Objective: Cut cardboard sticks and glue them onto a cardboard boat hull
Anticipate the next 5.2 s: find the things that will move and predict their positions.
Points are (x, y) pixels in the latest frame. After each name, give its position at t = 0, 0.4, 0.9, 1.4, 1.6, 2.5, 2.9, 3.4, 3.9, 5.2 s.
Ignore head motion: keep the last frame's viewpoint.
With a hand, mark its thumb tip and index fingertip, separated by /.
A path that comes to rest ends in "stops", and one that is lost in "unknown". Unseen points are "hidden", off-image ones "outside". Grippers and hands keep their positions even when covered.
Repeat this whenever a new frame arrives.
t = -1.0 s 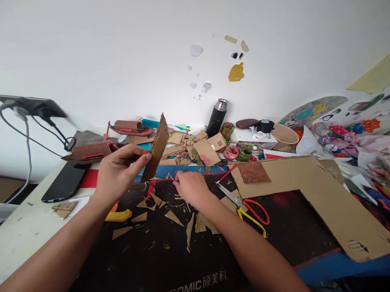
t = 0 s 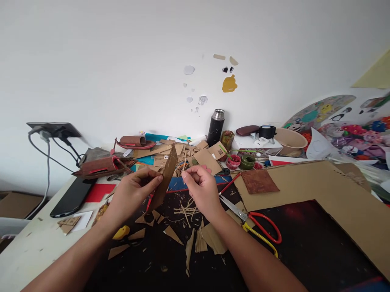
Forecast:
cardboard boat hull: (165, 178) (173, 184) (174, 188) (174, 190) (174, 190) (171, 192) (171, 193) (172, 194) (172, 195) (173, 197)
left hand: (165, 176)/(162, 182) (170, 184)/(167, 190) (173, 188)/(172, 193) (175, 189)/(173, 194) (174, 189)/(172, 194) (172, 188)/(168, 194) (173, 188)/(168, 195) (174, 190)/(170, 196) stops
right hand: (182, 172)/(185, 177) (184, 171)/(187, 177) (186, 170)/(188, 177) (186, 172)/(188, 178) (185, 172)/(188, 179) (185, 173)/(185, 166) (186, 173)/(184, 168) (187, 172)/(186, 170) (186, 172)/(187, 165) (186, 173)/(185, 162)

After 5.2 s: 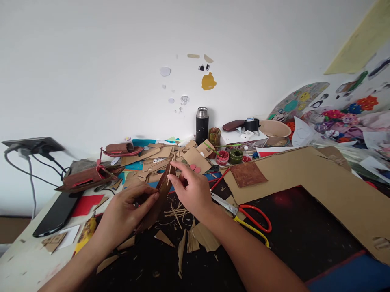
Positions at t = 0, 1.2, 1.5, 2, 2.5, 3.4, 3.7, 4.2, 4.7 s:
cardboard boat hull: (158, 200) (157, 201) (156, 201) (157, 201) (157, 201) (158, 202) (158, 197) (158, 190) (162, 194)
thin cardboard stick: (169, 173) (167, 172) (167, 172) (166, 174) (168, 172) (168, 173) (166, 170) (155, 161) (161, 161)
left hand: (160, 194)/(157, 200) (158, 193)/(154, 200) (156, 192)/(154, 200) (158, 194)/(156, 199) (158, 194)/(156, 200) (159, 195)/(158, 201) (157, 192)/(155, 199) (150, 188)/(146, 197) (151, 188)/(150, 195)
right hand: (170, 174)/(169, 164) (168, 176)/(166, 162) (169, 176)/(166, 161) (167, 178)/(166, 162) (171, 175)/(167, 162) (169, 175)/(167, 164) (173, 171)/(170, 162) (170, 167)/(169, 186) (169, 170)/(175, 187)

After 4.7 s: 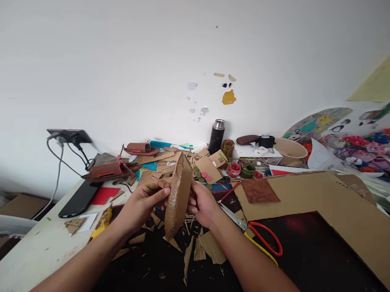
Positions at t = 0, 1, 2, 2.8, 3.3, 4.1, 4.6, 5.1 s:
cardboard boat hull: (179, 195) (177, 199) (167, 200) (167, 203) (167, 204) (169, 205) (171, 208) (172, 214)
thin cardboard stick: (181, 165) (168, 175) (171, 175) (173, 178) stops
left hand: (171, 189)/(167, 195) (166, 189)/(166, 194) (167, 188)/(166, 193) (168, 190)/(169, 194) (169, 190)/(168, 195) (169, 191)/(172, 192) stops
right hand: (188, 174)/(189, 192) (180, 181)/(184, 193) (171, 200)/(172, 180) stops

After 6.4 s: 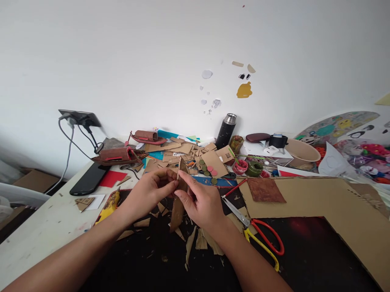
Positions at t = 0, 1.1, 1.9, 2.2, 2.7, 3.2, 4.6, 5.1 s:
cardboard boat hull: (179, 200) (179, 198) (184, 197) (182, 198) (178, 202) (173, 206) (178, 213) (179, 213)
thin cardboard stick: (179, 169) (189, 174) (194, 181) (193, 182) (193, 182) (192, 183) (190, 187) (191, 187)
left hand: (184, 180)/(181, 183) (183, 188)/(182, 193) (185, 192)/(183, 199) (184, 190)/(182, 197) (184, 191)/(183, 195) (182, 189)/(182, 194) (189, 191)/(185, 199) (192, 196)/(183, 201)
right hand: (177, 191)/(177, 170) (204, 167)/(197, 159) (207, 166)/(196, 167) (202, 170)/(197, 168) (201, 169)/(198, 170) (201, 170)/(199, 172) (197, 172)/(197, 175) (197, 172)/(196, 175)

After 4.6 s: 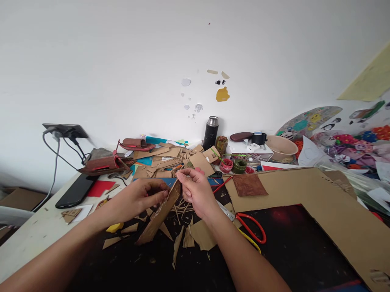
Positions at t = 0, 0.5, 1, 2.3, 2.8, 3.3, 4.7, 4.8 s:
cardboard boat hull: (160, 213) (161, 213) (159, 216) (158, 221) (159, 222) (159, 223) (160, 234) (160, 234)
left hand: (170, 192)/(169, 200) (173, 195)/(167, 201) (171, 197)/(166, 204) (172, 201)/(165, 205) (170, 206)/(168, 206) (169, 208)/(168, 205) (177, 200)/(164, 207) (177, 200)/(166, 207)
right hand: (177, 172)/(179, 176) (176, 172)/(178, 176) (174, 174)/(178, 177) (175, 175)/(178, 178) (174, 176)/(178, 179) (174, 176)/(177, 180) (169, 180)/(174, 184) (170, 180)/(174, 184)

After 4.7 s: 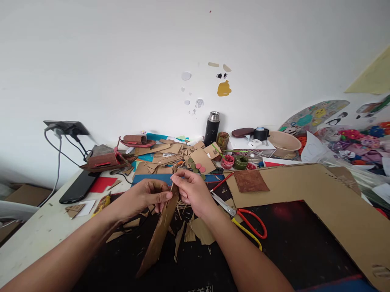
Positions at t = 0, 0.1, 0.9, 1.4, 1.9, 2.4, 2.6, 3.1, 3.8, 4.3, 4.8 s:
cardboard boat hull: (161, 229) (161, 229) (166, 209) (166, 201) (155, 218) (154, 224) (154, 224) (153, 226) (149, 217) (147, 211) (153, 201)
thin cardboard stick: (172, 186) (172, 186) (161, 173) (159, 171) (169, 182) (168, 188) (169, 189) (168, 190) (166, 189) (168, 185) (169, 182)
left hand: (178, 196)/(165, 203) (178, 196)/(167, 202) (168, 180)/(160, 184) (167, 177)/(157, 183) (171, 195)/(159, 195) (173, 196)/(166, 195) (172, 196)/(164, 196) (168, 196)/(164, 195) (163, 202)/(164, 193) (163, 195)/(167, 189) (160, 189)/(164, 190)
right hand: (170, 176)/(175, 180) (170, 176)/(175, 180) (180, 166)/(177, 171) (171, 176)/(171, 176) (175, 172)/(170, 171) (166, 179)/(169, 180) (167, 179)/(172, 180) (169, 176)/(175, 180) (169, 176)/(177, 181) (174, 172)/(177, 180) (177, 169)/(178, 177)

